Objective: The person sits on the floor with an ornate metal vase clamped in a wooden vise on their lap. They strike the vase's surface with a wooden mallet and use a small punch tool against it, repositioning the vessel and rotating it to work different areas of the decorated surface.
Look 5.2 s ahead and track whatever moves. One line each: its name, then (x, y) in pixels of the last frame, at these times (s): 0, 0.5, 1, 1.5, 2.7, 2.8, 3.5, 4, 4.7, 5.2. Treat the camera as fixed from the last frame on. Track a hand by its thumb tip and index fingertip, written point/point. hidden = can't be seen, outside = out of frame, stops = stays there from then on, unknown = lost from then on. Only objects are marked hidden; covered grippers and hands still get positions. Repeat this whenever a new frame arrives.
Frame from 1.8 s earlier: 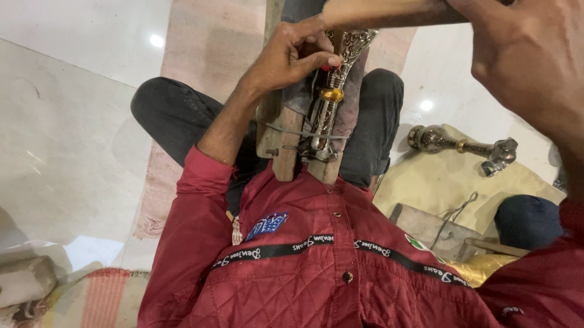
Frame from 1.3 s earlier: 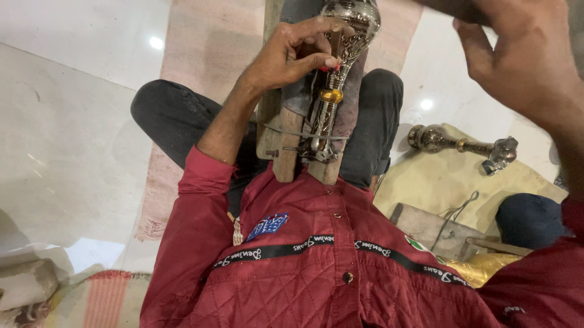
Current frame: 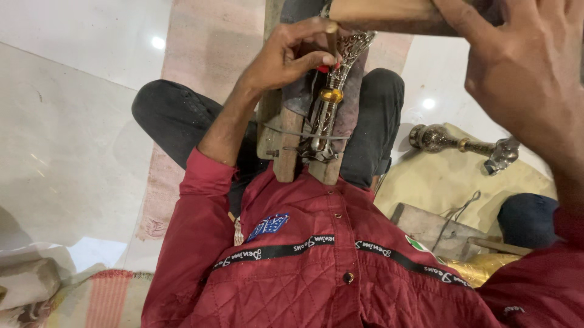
wooden mallet stick: (433, 15) (423, 8) hidden hidden (360, 12) (365, 13) (399, 24) (421, 28) (412, 42) (402, 35)
small punch tool: (332, 41) (317, 34) (313, 37) (307, 31) (316, 47) (317, 48) (311, 48) (327, 49) (313, 40) (303, 34)
ornate silver vase with gold ring: (337, 77) (333, 77) (329, 77) (328, 75) (321, 76) (320, 77) (316, 78) (312, 80) (310, 84) (308, 76)
left hand: (337, 53)/(342, 38) (334, 46)/(325, 4) (325, 50)/(316, 26) (321, 47)/(306, 18) (321, 60)/(316, 27) (320, 63)/(314, 33) (315, 64)/(313, 36) (320, 64)/(331, 32) (319, 69)/(326, 44) (309, 50)/(309, 19)
right hand: (481, 31)/(452, 9) (475, 20)/(450, 3) unknown

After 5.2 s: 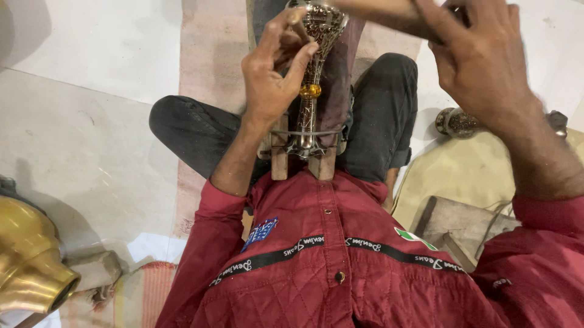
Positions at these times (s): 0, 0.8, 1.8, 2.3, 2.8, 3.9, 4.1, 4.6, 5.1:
wooden mallet stick: (406, 15) (426, 14) (465, 24) (433, 18) (431, 15) outside outside outside outside
small punch tool: (302, 33) (331, 40) (332, 35) (328, 41) (333, 30) (324, 27) (325, 26) (328, 32) (333, 23)
ornate silver vase with gold ring: (312, 74) (313, 78) (313, 79) (314, 78) (315, 77) (320, 73) stops
left hand: (312, 47)/(304, 17) (329, 57)/(330, 21) (320, 50)/(329, 18) (327, 52)/(332, 16) (328, 51)/(330, 13) (329, 51)/(319, 11) (329, 50)/(321, 9) (333, 50)/(326, 7) (335, 45)/outside
right hand: (441, 48)/(426, 9) (450, 37)/(437, 4) (459, 39)/(453, 11) (456, 37)/(451, 3) (462, 37)/(441, 8) (475, 11)/outside (477, 7)/outside (476, 0)/outside outside

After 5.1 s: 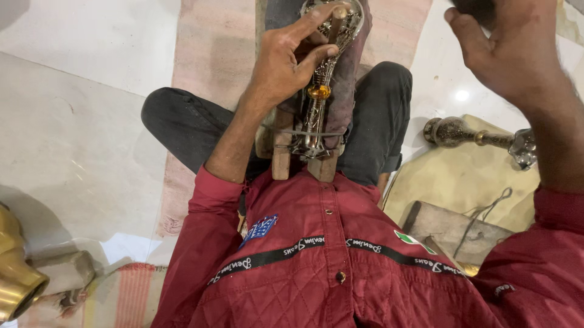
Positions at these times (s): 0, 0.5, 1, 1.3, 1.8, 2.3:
wooden mallet stick: (474, 9) (481, 2) (429, 3) outside (375, 0) outside
small punch tool: (336, 26) (339, 24) (317, 28) (319, 27) (321, 31) (323, 24)
left hand: (335, 48)/(334, 0) (339, 49)/(337, 3) (329, 50)/(321, 5) (330, 47)/(321, 2) (333, 44)/outside (331, 41)/(329, 4)
right hand: (477, 9)/(465, 6) (482, 21)/(467, 11) (473, 17)/(458, 5) (481, 13)/(479, 12) (467, 2)/outside (453, 7)/(461, 2)

